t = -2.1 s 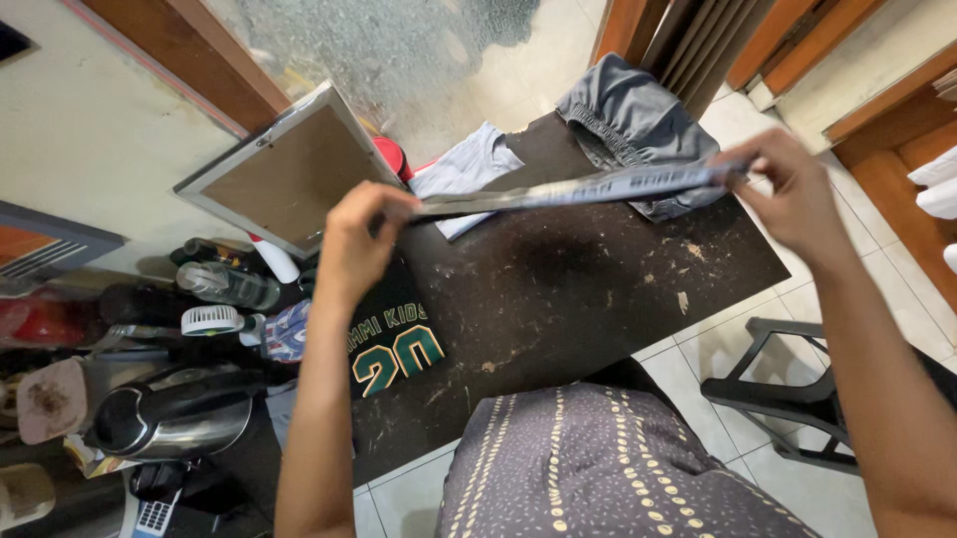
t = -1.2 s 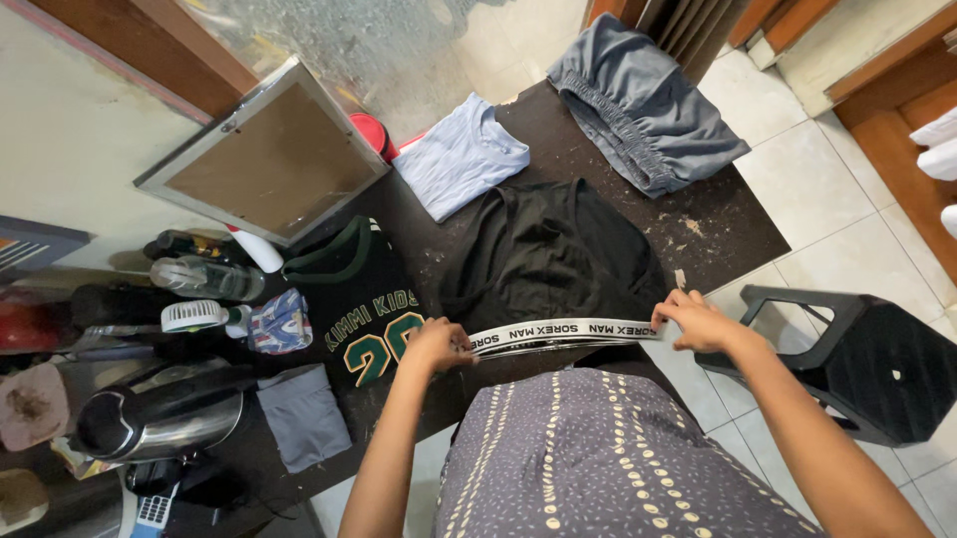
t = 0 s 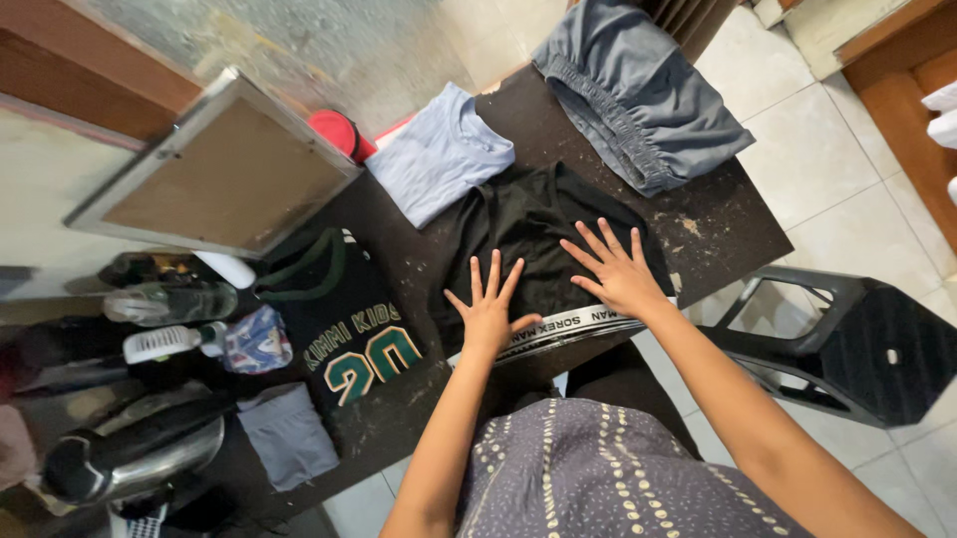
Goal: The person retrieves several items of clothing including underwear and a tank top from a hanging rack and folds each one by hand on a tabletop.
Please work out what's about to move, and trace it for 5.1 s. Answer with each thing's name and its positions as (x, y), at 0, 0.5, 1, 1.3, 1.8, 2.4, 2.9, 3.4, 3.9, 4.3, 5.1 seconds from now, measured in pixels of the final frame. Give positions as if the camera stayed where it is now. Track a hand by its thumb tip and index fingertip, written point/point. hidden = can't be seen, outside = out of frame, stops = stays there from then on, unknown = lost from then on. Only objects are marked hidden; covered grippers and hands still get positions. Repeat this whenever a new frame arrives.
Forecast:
black briefs with white waistband: (550, 257) (544, 265) (545, 257) (547, 256) (549, 257) (555, 266) (548, 278) (553, 288) (554, 291) (560, 312) (531, 272)
left hand: (540, 325)/(519, 263) (526, 284)/(522, 250) (526, 279)/(524, 242) (526, 278)/(523, 241) (524, 279)/(521, 242) (528, 317)/(524, 282) (476, 397)/(479, 364) (458, 400)/(472, 370) (454, 375)/(457, 367) (447, 369)/(452, 368) (414, 267)/(414, 268)
right hand: (575, 282)/(563, 242) (542, 258)/(534, 220) (507, 214)/(501, 177) (507, 212)/(505, 170) (594, 276)/(587, 240) (606, 281)/(596, 248) (634, 363)/(618, 316) (684, 341)/(638, 316) (679, 337)/(649, 327) (685, 322)/(675, 312) (629, 201)/(626, 189)

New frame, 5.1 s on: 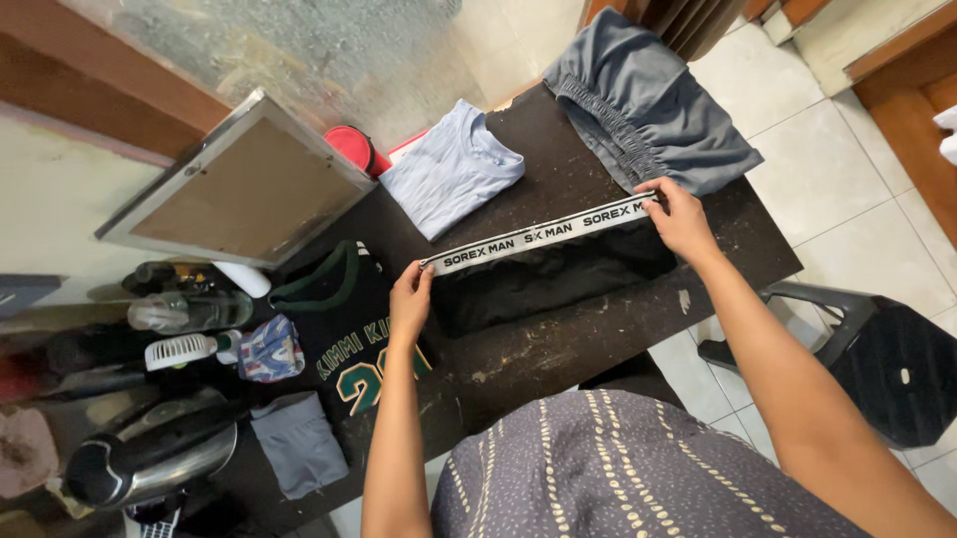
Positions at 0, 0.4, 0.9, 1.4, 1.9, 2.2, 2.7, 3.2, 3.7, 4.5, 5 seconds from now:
black briefs with white waistband: (546, 272) (539, 256) (546, 252) (548, 256) (547, 261) (548, 264) (535, 292) (540, 260) (532, 264) (558, 281) (556, 264)
left hand: (431, 267)/(431, 269) (429, 261)/(416, 240) (537, 282)/(521, 241) (539, 284)/(523, 239) (556, 304)/(543, 255) (556, 315)/(553, 262) (554, 293)/(545, 249) (526, 264)/(532, 240) (479, 252)/(503, 230) (514, 293)/(509, 243) (504, 297)/(502, 235)
right hand: (643, 203)/(640, 191) (632, 197)/(637, 171) (533, 269)/(523, 231) (588, 240)/(605, 194) (578, 308)/(570, 256) (592, 297)/(573, 259) (559, 263)/(553, 234) (574, 242)/(543, 209) (595, 241)/(605, 189) (589, 276)/(580, 223) (609, 274)/(592, 249)

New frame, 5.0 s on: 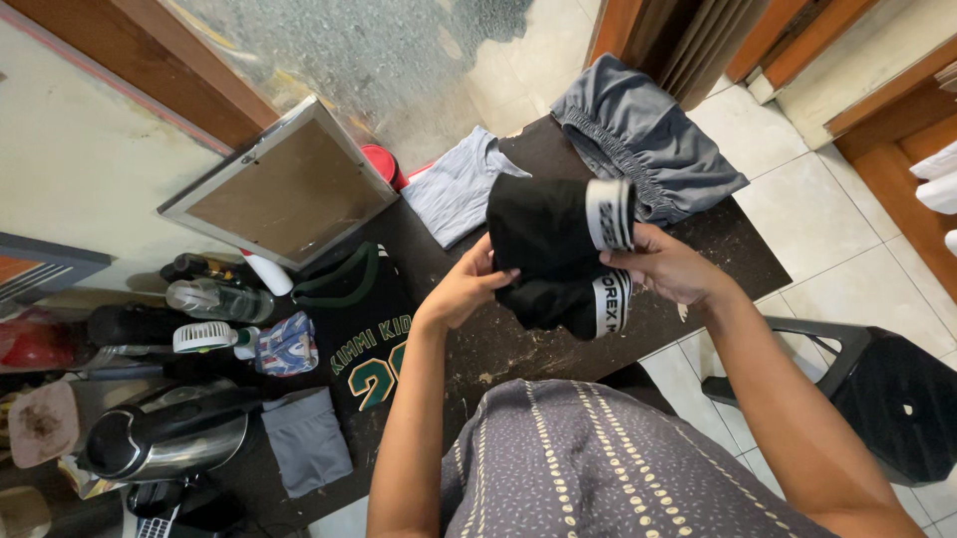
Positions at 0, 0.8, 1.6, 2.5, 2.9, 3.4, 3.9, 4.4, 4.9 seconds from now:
black briefs with white waistband: (561, 251) (552, 257) (546, 248) (553, 274) (550, 285) (548, 278) (546, 280) (541, 286) (543, 289)
left hand: (514, 278)/(513, 227) (494, 244)/(517, 236) (518, 247)/(525, 233) (504, 283)/(493, 270) (518, 335)/(499, 314) (542, 324)/(533, 267) (544, 332)/(531, 270) (542, 321)/(527, 278) (535, 326)/(520, 294)
right hand: (607, 260)/(592, 239) (634, 256)/(602, 260) (608, 212)/(600, 198) (585, 259)/(580, 226) (569, 274)/(566, 244) (548, 317)/(559, 254) (549, 326)/(554, 257) (553, 321)/(547, 272) (573, 347)/(562, 305)

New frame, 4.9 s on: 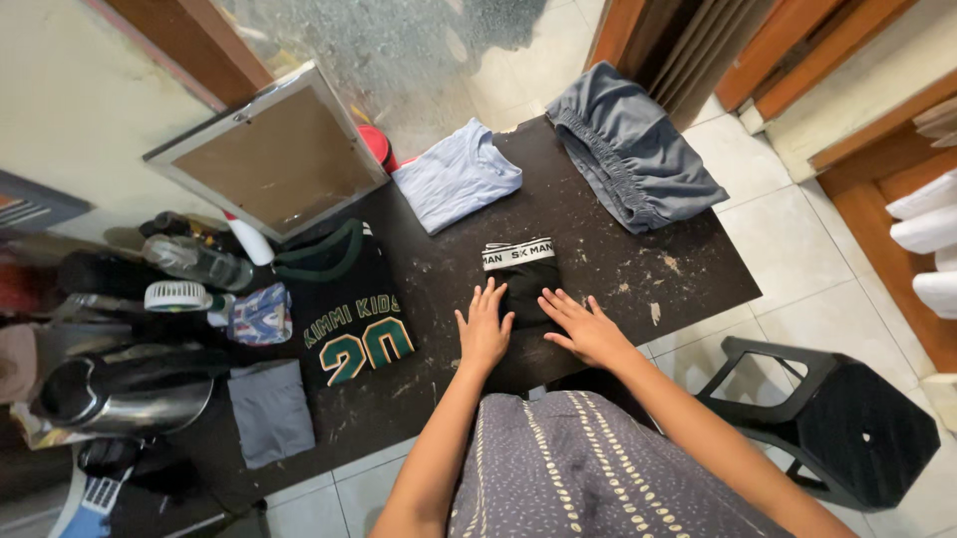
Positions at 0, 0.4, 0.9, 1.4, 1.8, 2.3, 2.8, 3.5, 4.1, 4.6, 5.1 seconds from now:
black briefs with white waistband: (523, 281) (519, 294) (543, 334) (489, 359) (372, 379) (278, 403) (227, 416) (203, 429) (216, 429) (154, 491) hidden
left hand: (513, 318)/(501, 284) (515, 303)/(482, 297) (534, 333)/(512, 317) (483, 355)/(454, 329) (368, 376)/(368, 351) (287, 419)/(271, 405) (240, 439)/(215, 431) (291, 410)/(233, 380) (284, 402)/(235, 373) (304, 278)/(301, 258) (782, 7)/outside
right hand: (547, 340)/(541, 298) (558, 342)/(541, 309) (577, 306)/(565, 308) (506, 322)/(491, 314) (409, 336)/(400, 321) (316, 379)/(312, 355) (284, 391)/(281, 363) (291, 415)/(247, 399) (295, 401)/(247, 394) (411, 245)/(369, 228) (816, 113)/(773, 61)

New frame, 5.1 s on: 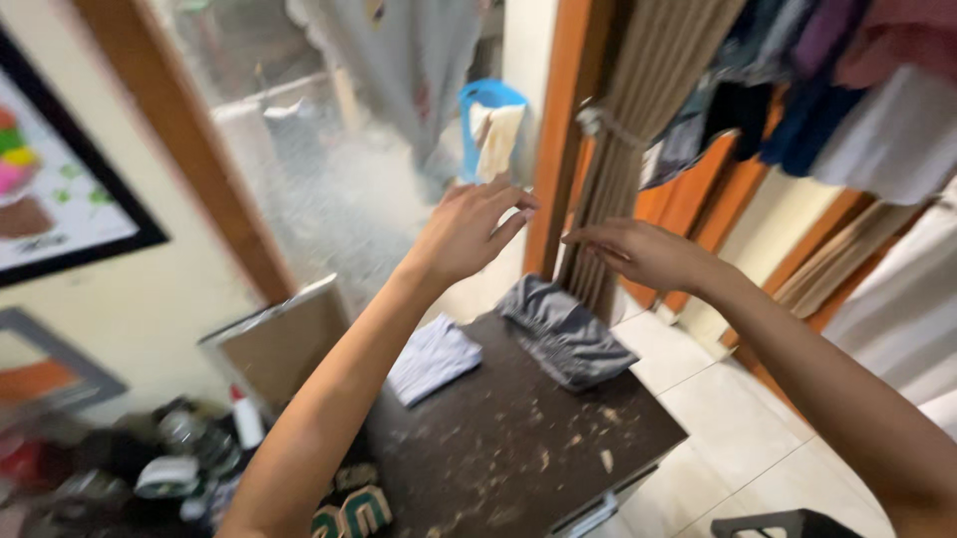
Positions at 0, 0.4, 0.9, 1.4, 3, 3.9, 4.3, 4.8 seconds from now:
pink underwear: (905, 42) (905, 42) (905, 42) (905, 42) outside outside outside (868, 72)
left hand: (528, 212)/(529, 205) (701, 131)/(700, 122) (799, 82)/(807, 67) (891, 2)/outside outside outside outside outside
right hand: (592, 256)/(567, 238) (786, 181)/(751, 158) outside/(951, 67) outside outside unknown

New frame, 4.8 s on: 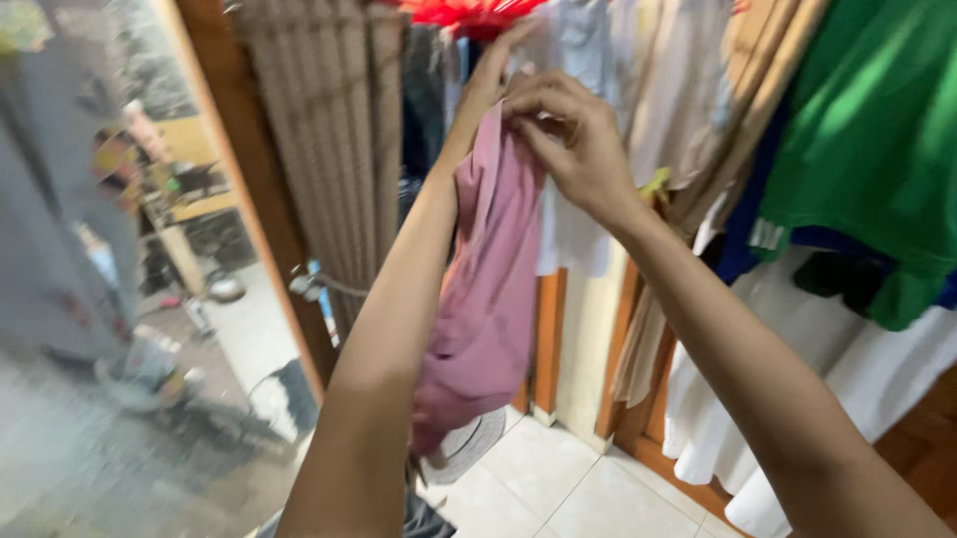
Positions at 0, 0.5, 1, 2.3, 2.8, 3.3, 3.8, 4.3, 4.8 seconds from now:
pink underwear: (481, 284) (416, 328) outside outside outside outside outside outside outside
left hand: (525, 92)/(523, 48) (402, 380)/(418, 362) outside/(214, 531) outside outside outside outside outside outside
right hand: (511, 123)/(495, 113) (376, 221)/(358, 214) (284, 491)/(263, 475) outside outside outside (334, 533)/outside outside outside

